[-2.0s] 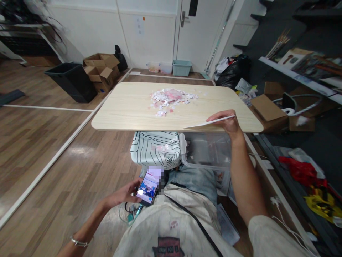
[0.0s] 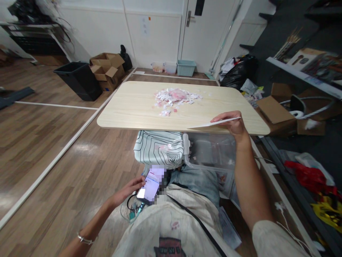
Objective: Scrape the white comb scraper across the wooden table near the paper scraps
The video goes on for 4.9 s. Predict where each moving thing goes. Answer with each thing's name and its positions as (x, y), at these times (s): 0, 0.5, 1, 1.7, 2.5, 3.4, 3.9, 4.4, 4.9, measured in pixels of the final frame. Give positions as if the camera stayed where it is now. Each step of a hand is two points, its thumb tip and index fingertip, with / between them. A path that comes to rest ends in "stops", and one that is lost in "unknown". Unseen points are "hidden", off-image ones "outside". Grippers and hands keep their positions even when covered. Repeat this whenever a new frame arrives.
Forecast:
white comb scraper: (215, 124) (215, 122) (215, 120) (211, 117) stops
left hand: (146, 183)/(148, 184) (144, 189)/(147, 186) (143, 195)/(150, 183) (145, 194)/(148, 186) (146, 195)/(151, 183) (144, 195)/(151, 182) (141, 199)/(151, 180) (143, 200)/(151, 183) (146, 198)/(152, 182)

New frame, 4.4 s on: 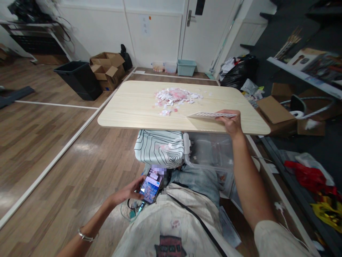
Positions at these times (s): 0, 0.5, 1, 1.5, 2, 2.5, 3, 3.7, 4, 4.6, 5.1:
white comb scraper: (212, 116) (212, 115) (211, 115) (211, 113) (211, 111) (210, 111) (211, 111) (213, 110) (211, 111) (204, 115) (211, 117)
left hand: (143, 198)/(151, 182) (146, 197)/(153, 181) (146, 198)/(152, 182) (146, 192)/(150, 184) (156, 184)/(153, 178) (154, 181)/(152, 179) (146, 194)/(150, 183) (146, 197)/(150, 183) stops
right hand: (214, 117)/(215, 116) (215, 117)/(215, 116) (214, 116)/(215, 116) (212, 113)/(215, 113) (213, 112)/(217, 111) (214, 112)/(216, 111) (212, 112)/(217, 111) (216, 111)/(217, 112) (214, 110)/(216, 111) (207, 115)/(205, 116) (217, 117)/(215, 117)

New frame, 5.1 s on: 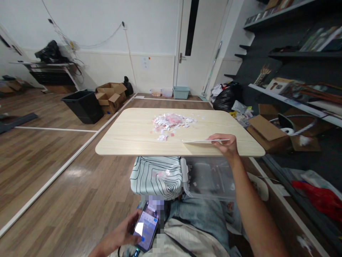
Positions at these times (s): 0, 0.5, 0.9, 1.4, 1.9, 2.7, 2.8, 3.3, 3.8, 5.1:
left hand: (138, 241)/(147, 219) (140, 241)/(147, 218) (141, 236)/(146, 219) (145, 233)/(149, 213) (153, 222)/(151, 211) (152, 208)/(151, 213) (152, 208)/(151, 213) (142, 237)/(146, 218) (141, 240)/(147, 217) (141, 240)/(148, 216)
right hand: (210, 141)/(209, 141) (202, 141)/(201, 139) (202, 145)/(201, 142) (201, 144)/(201, 143) (201, 144)/(201, 142) (201, 144)/(201, 142) (201, 145)/(201, 142) (200, 145)/(201, 142) (200, 144)/(201, 142) (204, 146)/(203, 144)

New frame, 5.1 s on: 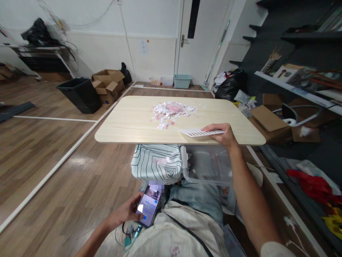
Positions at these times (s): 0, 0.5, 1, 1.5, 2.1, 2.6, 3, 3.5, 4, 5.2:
left hand: (143, 217)/(150, 198) (151, 205)/(151, 194) (153, 202)/(152, 193) (147, 195)/(149, 189) (147, 192)/(150, 193) (145, 191)/(150, 189) (144, 191)/(149, 190) (146, 194)/(150, 193) (145, 192)/(150, 189) (149, 201)/(151, 191)

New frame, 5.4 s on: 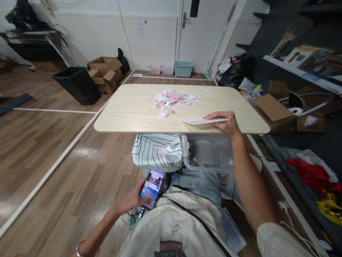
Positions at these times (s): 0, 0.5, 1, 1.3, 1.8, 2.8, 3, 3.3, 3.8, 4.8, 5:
left hand: (152, 199)/(153, 181) (153, 200)/(151, 180) (147, 198)/(152, 184) (146, 203)/(152, 186) (146, 204)/(153, 185) (146, 204)/(153, 184) (144, 203)/(153, 184) (150, 199)/(152, 184) (154, 194)/(152, 184) (154, 190)/(153, 182) (158, 186)/(154, 180)

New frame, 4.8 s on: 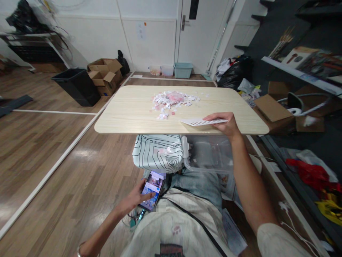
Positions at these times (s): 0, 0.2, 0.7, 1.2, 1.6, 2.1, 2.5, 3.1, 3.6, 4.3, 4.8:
left hand: (155, 192)/(153, 183) (158, 187)/(155, 181) (154, 179)/(155, 182) (145, 178)/(150, 178) (147, 180)/(151, 185) (144, 182)/(151, 181) (146, 183)/(151, 185) (147, 191)/(151, 187) (140, 206)/(149, 187) (144, 201)/(150, 188) (146, 203)/(153, 183)

